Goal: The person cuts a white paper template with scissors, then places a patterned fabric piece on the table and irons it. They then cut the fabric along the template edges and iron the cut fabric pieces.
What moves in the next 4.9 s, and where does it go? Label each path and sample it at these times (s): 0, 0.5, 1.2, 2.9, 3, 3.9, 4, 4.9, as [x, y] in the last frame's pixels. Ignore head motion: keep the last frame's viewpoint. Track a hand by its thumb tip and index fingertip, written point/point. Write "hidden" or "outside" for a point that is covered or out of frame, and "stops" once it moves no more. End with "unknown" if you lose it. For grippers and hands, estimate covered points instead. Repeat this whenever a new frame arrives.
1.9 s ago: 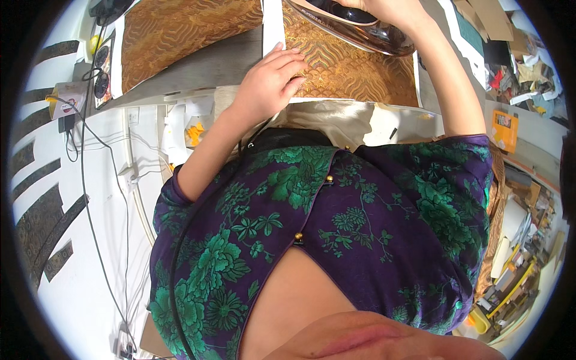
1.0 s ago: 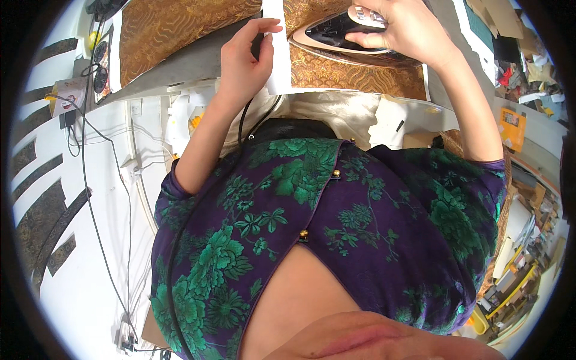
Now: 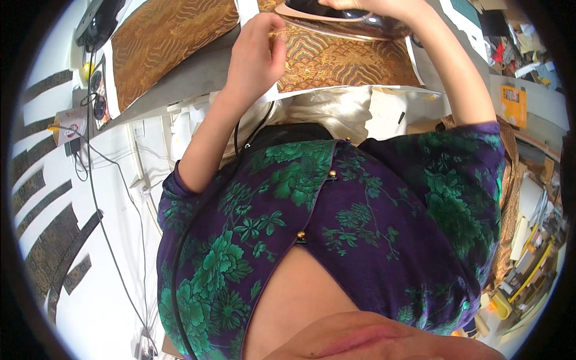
black and copper steam iron: [347, 16] [349, 7] [360, 28] [369, 54] [368, 52] [315, 1] [312, 2] hidden
left hand: [278, 39]/[275, 26] [318, 63]/[306, 23] [292, 48]/[291, 17] [276, 48]/[272, 21] [278, 47]/[275, 20] [246, 47]/[247, 35] [245, 48]/[246, 37] [347, 71]/[346, 31]
right hand: [323, 2]/outside outside [358, 21]/outside [397, 53]/[394, 54] [396, 51]/[392, 52] outside outside unknown

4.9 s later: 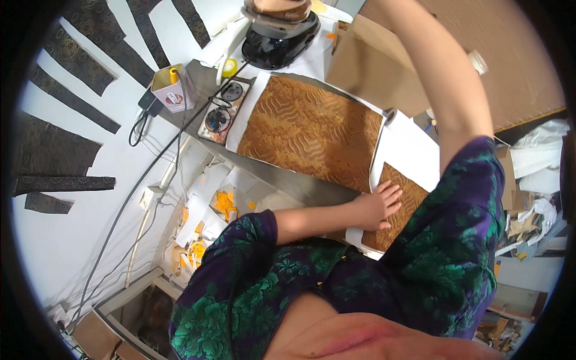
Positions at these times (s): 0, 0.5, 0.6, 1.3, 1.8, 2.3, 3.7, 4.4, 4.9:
black and copper steam iron: [279, 9] [296, 19] [290, 18] [299, 21] [309, 39] stops
black-handled scissors: [433, 218] [433, 218] [433, 218] [433, 218] [433, 218] [439, 218] [445, 221] [442, 220] [441, 216]
gold patterned fabric piece on white backing: [400, 207] [400, 207] [400, 207] [400, 207] [400, 207] [400, 207] [400, 223] stops
left hand: [388, 229]/[401, 205] [396, 236]/[411, 214] [394, 231]/[407, 210] [396, 228]/[412, 215] [378, 223]/[393, 205] [372, 245]/[394, 230] [356, 244]/[383, 238] stops
right hand: outside outside outside [306, 1]/outside [483, 208]/[486, 206] [428, 231]/[439, 226] [449, 233]/[444, 227] [446, 233]/[442, 227] [445, 228]/[439, 222]

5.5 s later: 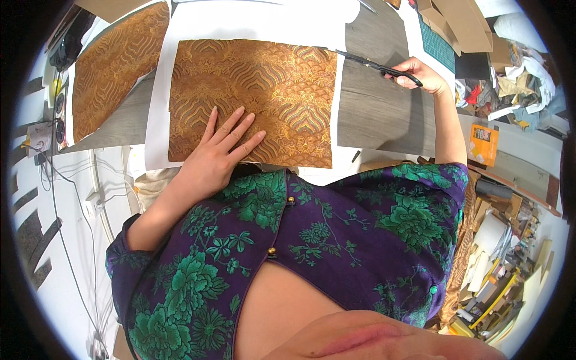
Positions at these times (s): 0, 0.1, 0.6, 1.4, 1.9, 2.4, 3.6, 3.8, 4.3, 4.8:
black-handled scissors: [372, 64] [371, 64] [367, 61] [359, 60] [357, 60] [351, 58] [357, 58] [351, 56] [342, 52] [323, 49]
right hand: [394, 83]/[385, 77] [394, 83]/[385, 77] [397, 83]/[383, 75] [385, 79]/[375, 73] [383, 80]/[374, 73] [377, 76]/[368, 72] [353, 66]/[346, 64] [350, 65]/[341, 63] [342, 64]/[332, 60] [327, 60]/[321, 59]

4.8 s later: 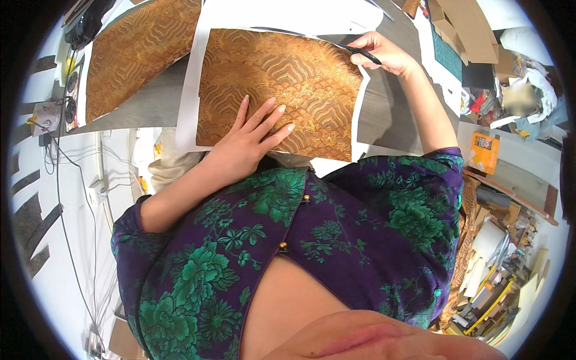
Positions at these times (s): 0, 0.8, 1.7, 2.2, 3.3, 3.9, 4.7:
black-handled scissors: [347, 49] [311, 35] [275, 33] [254, 35] [392, 84] [393, 107] [393, 107]
white paper roll: [297, 4] [297, 4] [297, 4] [297, 4] outside outside [87, 29]
gold patterned fabric piece on white backing: [281, 91] hidden [278, 91] [277, 92] [265, 82] stops
right hand: [350, 60]/[342, 58] [320, 49]/[316, 51] [290, 45]/[285, 45] [275, 45]/[272, 46] [392, 110]/[402, 99] outside unknown

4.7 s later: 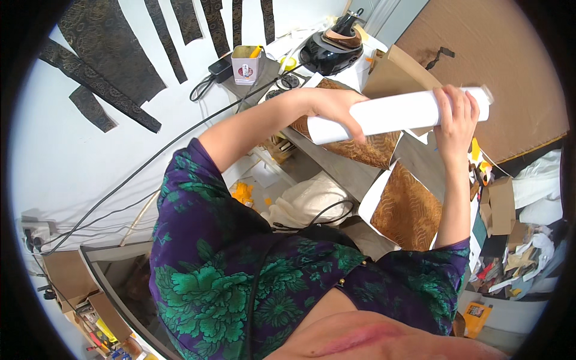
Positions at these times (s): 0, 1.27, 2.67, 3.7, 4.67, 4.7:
black-handled scissors: [453, 253] [453, 253] [433, 292] [398, 288] stops
gold patterned fabric piece on white backing: [407, 209] [407, 209] [388, 207] [386, 213] stops
left hand: [360, 140]/[373, 114] [290, 19]/[281, 12] [410, 257]/[404, 259] [405, 261]/[402, 263] stops
right hand: [444, 112]/[437, 86] [436, 268]/[437, 267] [410, 303]/[409, 299] [373, 301]/[370, 296] stops

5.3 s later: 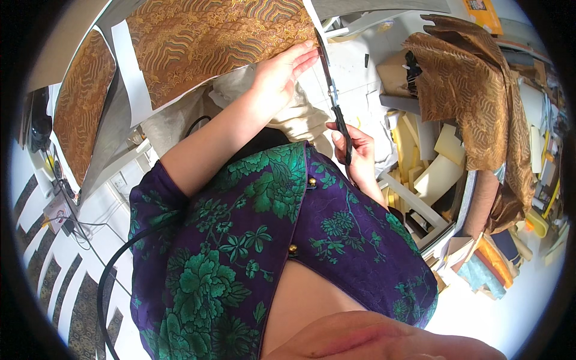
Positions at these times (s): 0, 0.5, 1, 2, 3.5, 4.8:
gold patterned fabric piece on white backing: [216, 38] [218, 36] [219, 36] [226, 36] [227, 33] [234, 41]
left hand: [308, 44]/[312, 45] [300, 36]/[298, 41] [301, 39]/[301, 43] [327, 87]/[324, 73] [288, 60]/[316, 52] [292, 77]/[321, 66]

